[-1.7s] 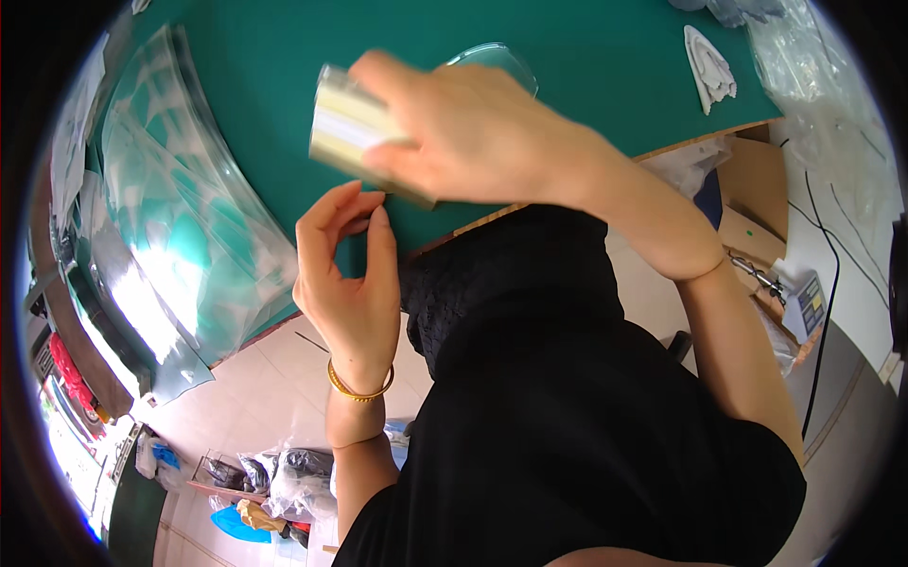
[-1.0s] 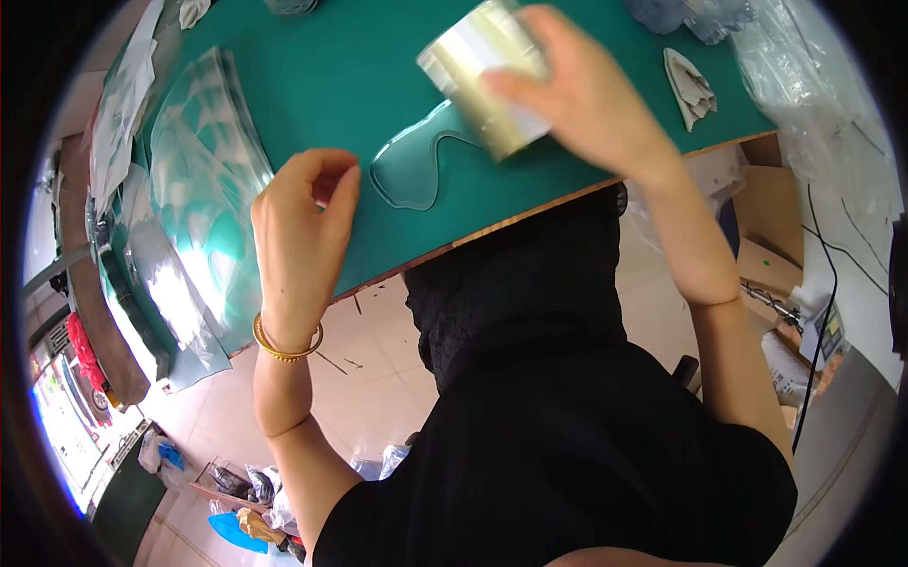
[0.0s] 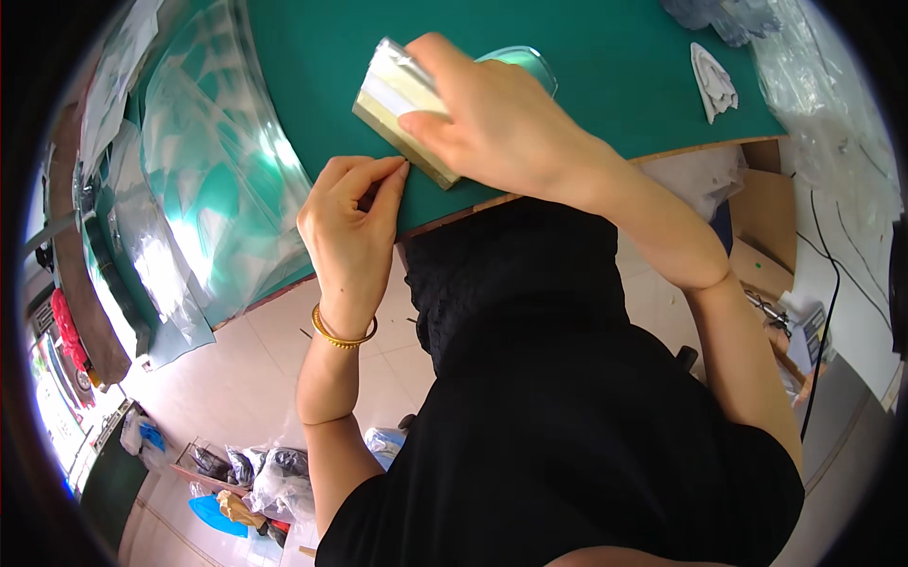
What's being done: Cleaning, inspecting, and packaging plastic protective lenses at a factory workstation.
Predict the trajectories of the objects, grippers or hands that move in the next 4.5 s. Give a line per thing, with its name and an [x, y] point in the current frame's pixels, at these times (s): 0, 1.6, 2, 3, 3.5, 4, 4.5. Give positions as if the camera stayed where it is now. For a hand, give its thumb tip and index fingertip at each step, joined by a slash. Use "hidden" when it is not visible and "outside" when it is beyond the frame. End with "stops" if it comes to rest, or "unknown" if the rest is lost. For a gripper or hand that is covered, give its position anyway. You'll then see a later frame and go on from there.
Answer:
gold striped squeegee card: [409, 112] outside stops
clear goggle lens: [505, 60] [473, 86] outside hidden hidden hidden hidden
clear goggle lens: hidden hidden hidden [462, 108] [468, 95] [463, 103] [511, 71]
white wiping cloth: [714, 82] [714, 82] [714, 82] [714, 82] [677, 71] [461, 138] [425, 148]
left hand: [399, 172]/[396, 165] [455, 109]/[437, 78] outside outside [450, 192]/[393, 124] [460, 183]/[409, 125] [457, 182]/[409, 126]
right hand: [419, 118]/[435, 72] outside outside [516, 92]/[515, 75] [675, 64]/[676, 45] [484, 136]/[474, 119] [454, 141]/[449, 130]

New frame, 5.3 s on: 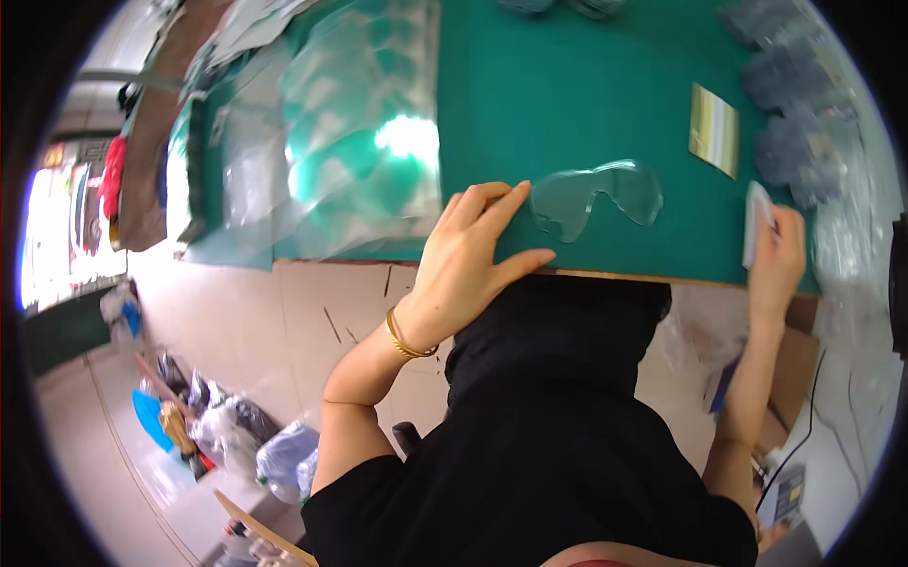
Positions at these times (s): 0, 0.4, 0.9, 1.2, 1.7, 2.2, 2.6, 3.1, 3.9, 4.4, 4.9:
goggle-shaped protective film: hidden hidden [306, 179] [316, 201] [344, 13] [373, 107] [592, 187] [504, 160] [615, 324] [633, 366] [641, 362]
clear backing sheet: hidden [344, 133] [309, 192] [319, 214] [262, 175] hidden hidden hidden hidden hidden hidden
left hand: [532, 245]/[520, 186] [312, 210]/[294, 203] [277, 193]/[285, 185] [292, 189]/[299, 177] [247, 192]/[247, 183] [259, 166]/[269, 146] [520, 213]/[518, 207] [428, 215]/[439, 188] [527, 271]/[503, 266] [575, 335]/[556, 330] [581, 330]/[564, 322]
right hand: [764, 210]/[765, 206] [706, 147]/[700, 121] [322, 177]/[318, 166] [297, 192]/[308, 169] outside/[364, 7] [422, 12]/[429, 1] [636, 257]/[651, 225] [640, 231]/[657, 167] [685, 275]/[697, 287] [624, 369]/[638, 368] [658, 282]/[662, 236]

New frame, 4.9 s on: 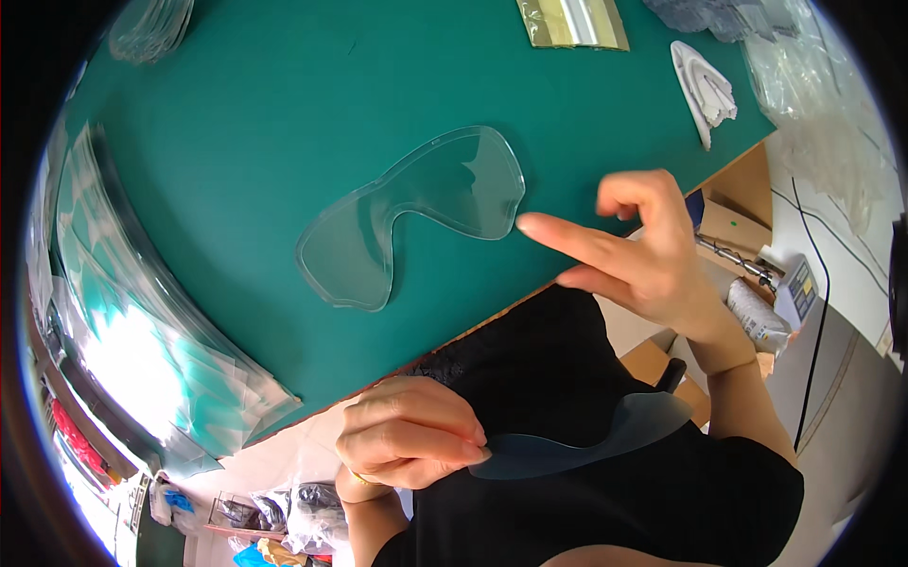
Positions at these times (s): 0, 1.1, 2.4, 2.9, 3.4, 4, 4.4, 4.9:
clear goggle lens: [399, 197] [402, 188] [397, 175] stops
goggle-shaped protective film: [585, 452] [583, 460] [517, 393] [427, 237] [404, 208] [401, 208] stops
left hand: [492, 460]/[469, 449] [480, 453]/[458, 453] [389, 447]/[353, 426] [341, 343]/[304, 338] [335, 298]/[289, 276] [333, 299]/[286, 277] stops
right hand: [568, 273]/[545, 219] [513, 255]/[520, 134] [643, 331]/[596, 210] [568, 178]/[575, 190] [522, 157]/[540, 175] [516, 163]/[539, 178] stops

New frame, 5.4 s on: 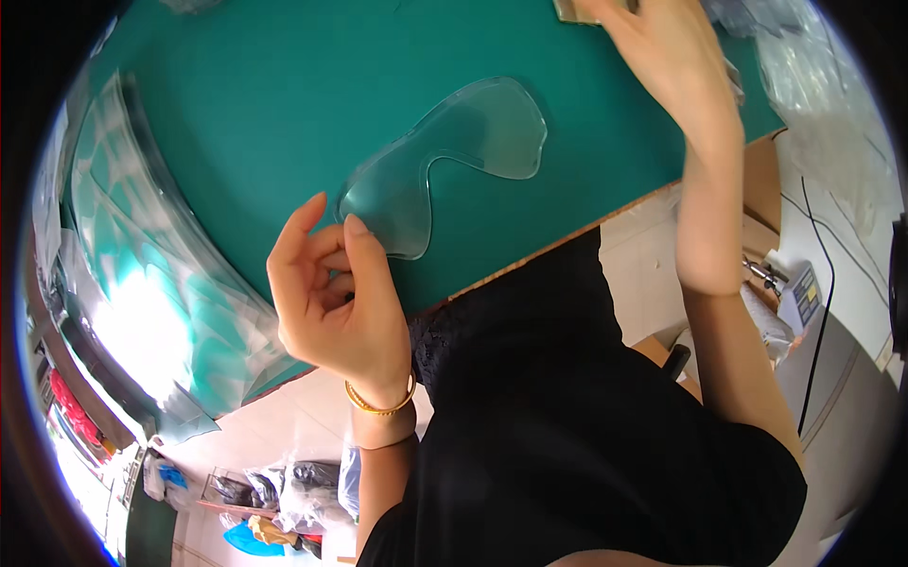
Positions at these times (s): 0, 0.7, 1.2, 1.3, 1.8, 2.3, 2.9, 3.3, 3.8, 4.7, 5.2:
gold striped squeegee card: [579, 10] [508, 69] [606, 83] [574, 81] [551, 71] [501, 78] [484, 68] [405, 81] [373, 108] [339, 177] [573, 14]
goggle-shaped protective film: [427, 147] [431, 138] [433, 139] [428, 140] [534, 152] [444, 145] [418, 149] [378, 181] [365, 202] [360, 248] [411, 134]
left hand: [348, 227]/[312, 206] [364, 203]/[332, 185] [364, 204]/[331, 184] [358, 208]/[328, 187] [435, 196]/[343, 151] [355, 214]/[297, 192] [338, 236]/[289, 210] [337, 246]/[290, 215] [339, 256]/[297, 218] [292, 313]/[261, 281] [381, 174]/[362, 134]
right hand: outside [516, 113]/[554, 44] [613, 95]/[634, 48] [580, 99]/[601, 61] [562, 111]/[592, 79] [511, 117]/[550, 83] [506, 87]/[541, 72] [420, 105]/[460, 74] [390, 145]/[428, 102] [374, 204]/[388, 141] [622, 18]/outside

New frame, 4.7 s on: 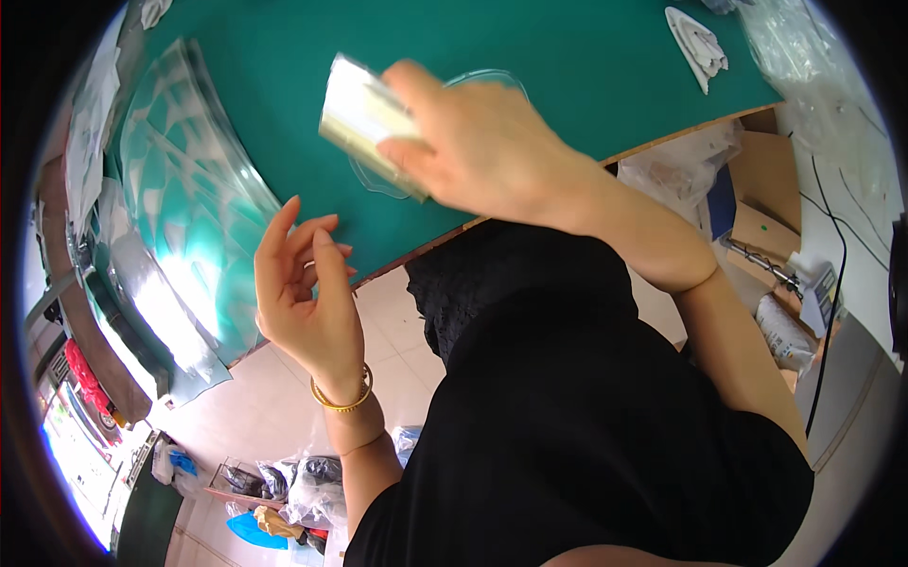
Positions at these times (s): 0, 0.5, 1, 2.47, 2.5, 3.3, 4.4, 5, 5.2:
gold striped squeegee card: [373, 125] outside stops
clear goggle lens: [386, 177] [434, 94] outside hidden hidden hidden hidden hidden hidden
clear goggle lens: hidden hidden hidden [417, 112] [416, 112] [392, 155] [418, 120] stops
white wiping cloth: [697, 47] [697, 47] [697, 47] [382, 195] [380, 197] [394, 104] hidden [685, 43] [685, 43]
goggle-shaped protective film: [386, 177] [434, 94] outside hidden hidden hidden hidden hidden hidden
clear backing sheet: hidden hidden hidden hidden hidden hidden [202, 237] [166, 260] [162, 273]
left hand: [320, 230]/[297, 199] [408, 119]/[394, 88] outside [410, 211]/[349, 158] [411, 212]/[350, 159] [408, 217]/[349, 167] [205, 300]/[176, 304] [196, 316]/[199, 307] [194, 320]/[195, 305]
right hand: [400, 139]/[415, 93] outside unknown

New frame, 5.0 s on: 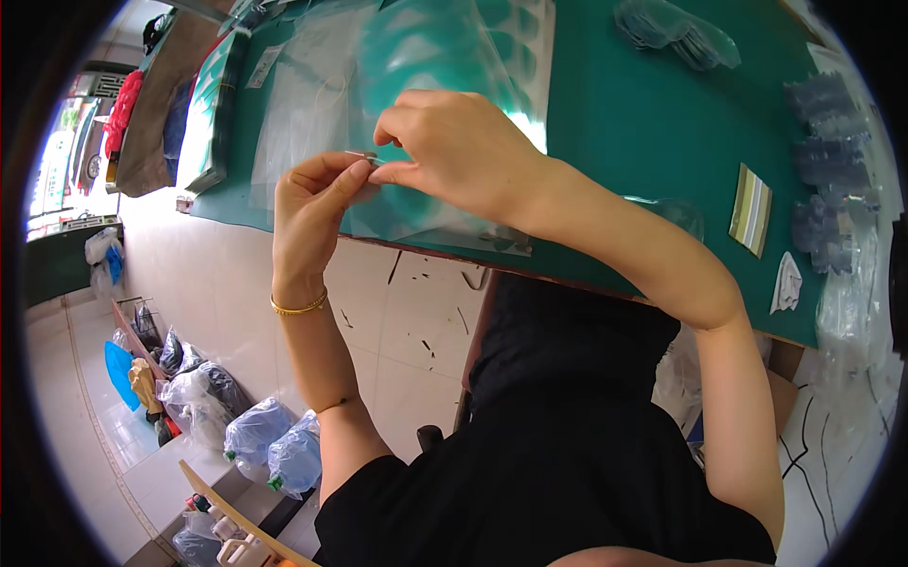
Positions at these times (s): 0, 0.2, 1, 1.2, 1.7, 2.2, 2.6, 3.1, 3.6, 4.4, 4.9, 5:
goggle-shaped protective film: [404, 78] [399, 82] [603, 203] [637, 286] [654, 339] [682, 290] [654, 220] [652, 220] [651, 219] stops
left hand: [363, 166]/[366, 163] [365, 167]/[373, 158] [540, 232]/[547, 206] [607, 283]/[584, 269] [622, 354]/[582, 323] [604, 291]/[601, 276] [592, 237]/[583, 202] [590, 231]/[578, 193] [590, 228]/[576, 190] [589, 227]/[573, 190] [590, 221]/[576, 188] [592, 219]/[578, 185]
right hand: [385, 176]/[394, 149] [392, 173]/[404, 160] [599, 262]/[598, 264] [660, 320]/[692, 275] [706, 357]/[691, 331] [717, 293]/[728, 278] [709, 235]/[706, 247] [704, 231]/[701, 244] [703, 229]/[701, 244] [700, 231]/[699, 244] [745, 201]/[776, 204] [743, 195]/[789, 196]

